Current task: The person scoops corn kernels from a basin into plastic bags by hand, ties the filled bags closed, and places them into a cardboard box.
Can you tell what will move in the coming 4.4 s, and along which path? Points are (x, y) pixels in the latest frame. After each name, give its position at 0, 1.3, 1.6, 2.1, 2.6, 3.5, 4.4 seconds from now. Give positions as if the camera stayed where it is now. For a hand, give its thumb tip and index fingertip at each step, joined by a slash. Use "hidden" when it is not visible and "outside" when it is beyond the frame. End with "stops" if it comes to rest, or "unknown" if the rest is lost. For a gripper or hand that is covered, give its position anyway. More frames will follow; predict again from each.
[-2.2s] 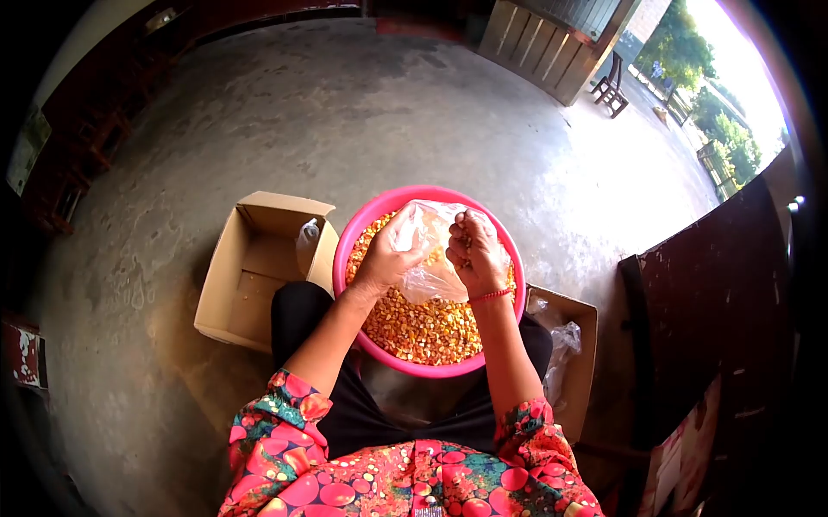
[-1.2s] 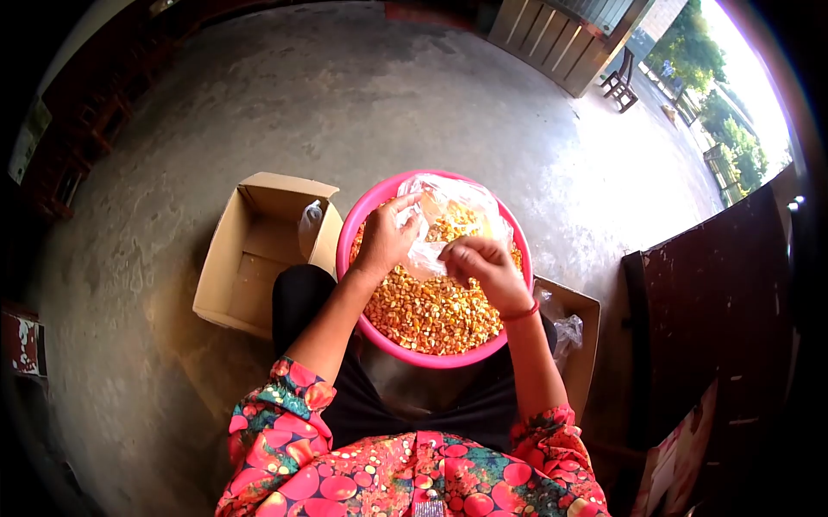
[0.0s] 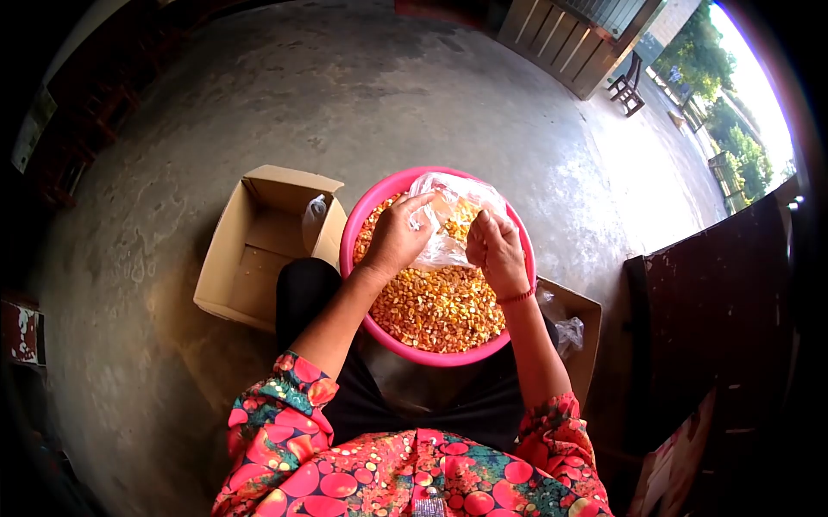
left hand: (428, 223)/(432, 196) (423, 214)/(422, 179) (418, 213)/(417, 176) (422, 217)/(423, 180) (422, 220)/(428, 181) (414, 227)/(429, 210) (407, 232)/(428, 199)
right hand: (483, 214)/(479, 239) (480, 244)/(484, 230) (482, 248)/(485, 238) (541, 194)/(532, 205) (479, 176)/(473, 190) (468, 185)/(457, 173) (464, 215)/(459, 184)

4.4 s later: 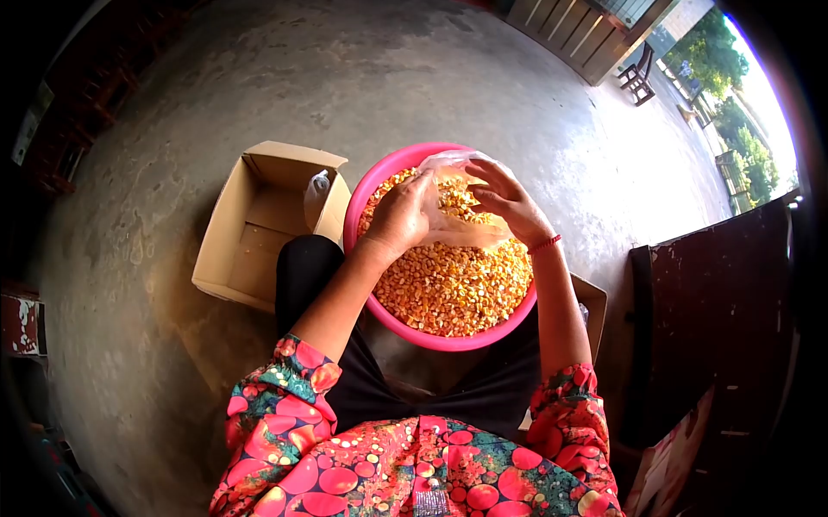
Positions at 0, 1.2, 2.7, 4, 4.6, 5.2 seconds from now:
clear plastic bag of corn kernels: (458, 202) (468, 205) stops
left hand: (415, 210)/(438, 175) (436, 211)/(428, 156) (442, 217)/(443, 164) (445, 217)/(435, 171) (441, 208)/(432, 164) (440, 208)/(436, 165)
right hand: (477, 193)/(472, 161) (505, 225)/(496, 218) (549, 209)/(537, 224) (536, 171)/(528, 192) (565, 206)/(552, 221) (508, 222)/(514, 208)

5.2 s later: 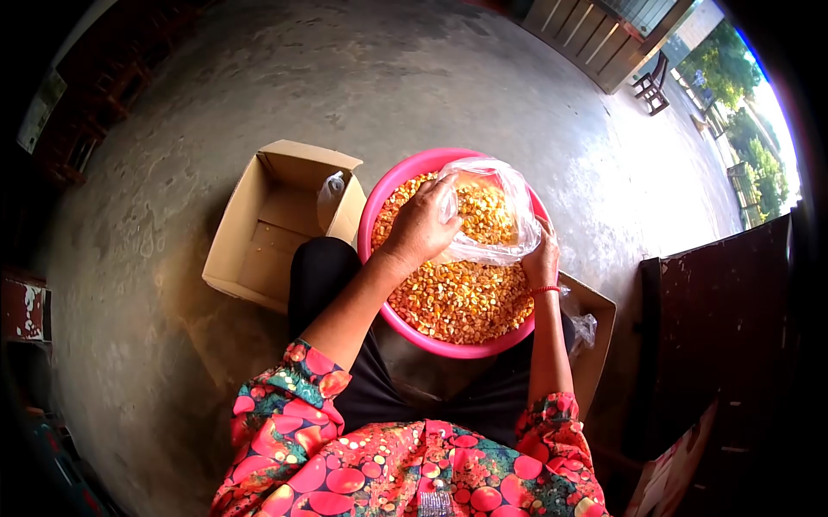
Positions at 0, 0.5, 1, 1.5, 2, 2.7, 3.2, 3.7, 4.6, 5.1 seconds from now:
right hand: (522, 231)/(528, 217) (502, 243)/(512, 227) (506, 249)/(510, 237) (568, 209)/(558, 217) (510, 168)/(501, 179) (569, 196)/(562, 186) (508, 230)/(514, 203) (502, 247)/(505, 227) (563, 209)/(555, 213) (534, 174)/(524, 184)

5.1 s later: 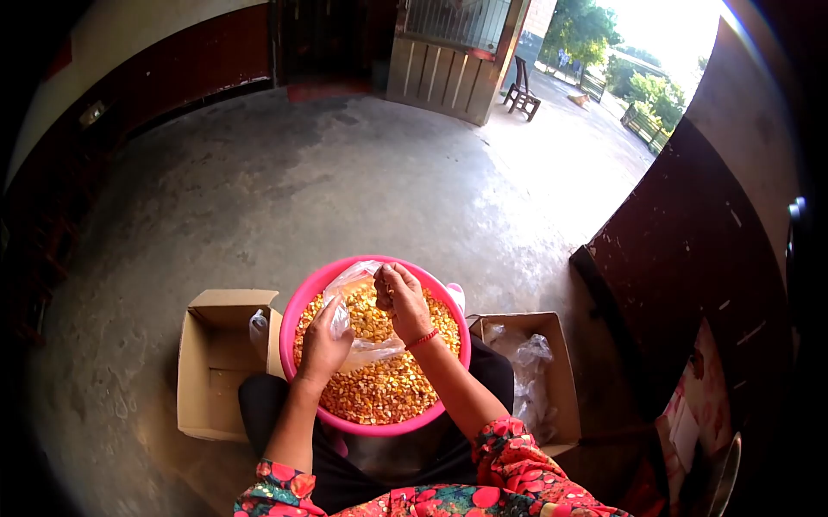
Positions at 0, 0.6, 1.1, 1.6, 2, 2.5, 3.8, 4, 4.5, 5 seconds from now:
right hand: (388, 266)/(383, 278) (389, 280)/(383, 292) (418, 311)/(411, 296) (413, 318)/(409, 307) (440, 274)/(434, 291) (386, 262)/(383, 288) (408, 319)/(405, 301) (407, 324)/(403, 309) (441, 280)/(434, 289) (394, 267)/(388, 281)

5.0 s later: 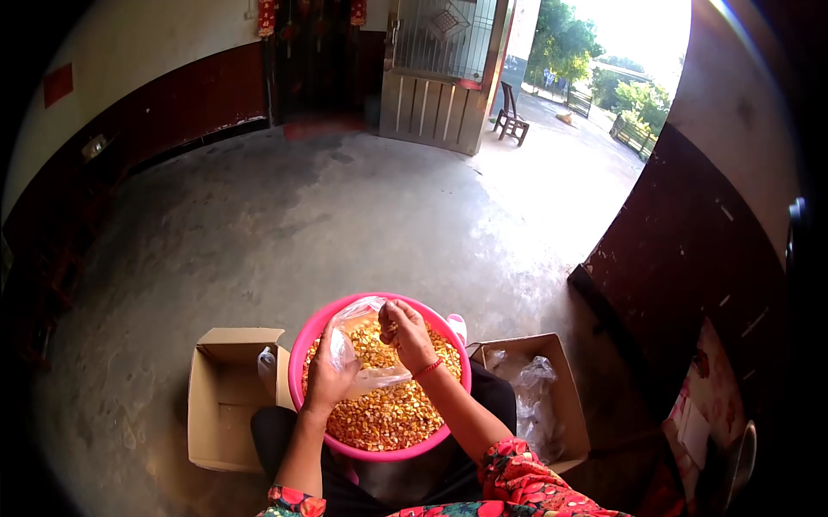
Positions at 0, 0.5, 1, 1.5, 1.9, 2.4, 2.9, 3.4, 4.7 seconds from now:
left hand: (356, 360)/(334, 318) (355, 359)/(328, 318) (352, 360)/(345, 355) (342, 346)/(344, 346) (346, 349)/(346, 344) (353, 354)/(351, 345) (353, 355)/(352, 344) (349, 354)/(349, 346) (352, 356)/(349, 339)
right hand: (392, 303)/(387, 316) (388, 323)/(382, 321) (422, 344)/(416, 333) (413, 352)/(411, 341) (438, 312)/(431, 320) (389, 301)/(383, 315) (394, 311)/(388, 320) (414, 342)/(411, 323) (410, 287)/(406, 295)

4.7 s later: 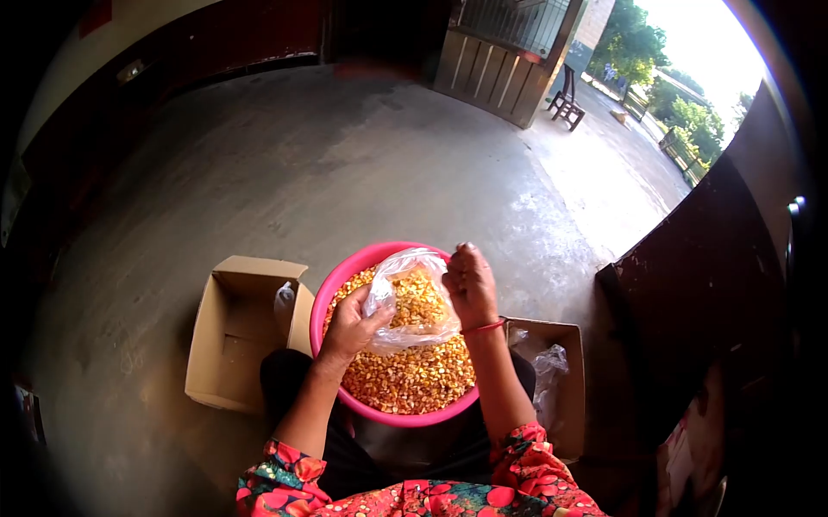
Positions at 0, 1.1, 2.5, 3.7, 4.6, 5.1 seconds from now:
right hand: (468, 245)/(462, 252) (441, 293)/(435, 286) (472, 287)/(462, 291) (450, 297)/(457, 273) (449, 313)/(454, 298) (476, 300)/(475, 284)

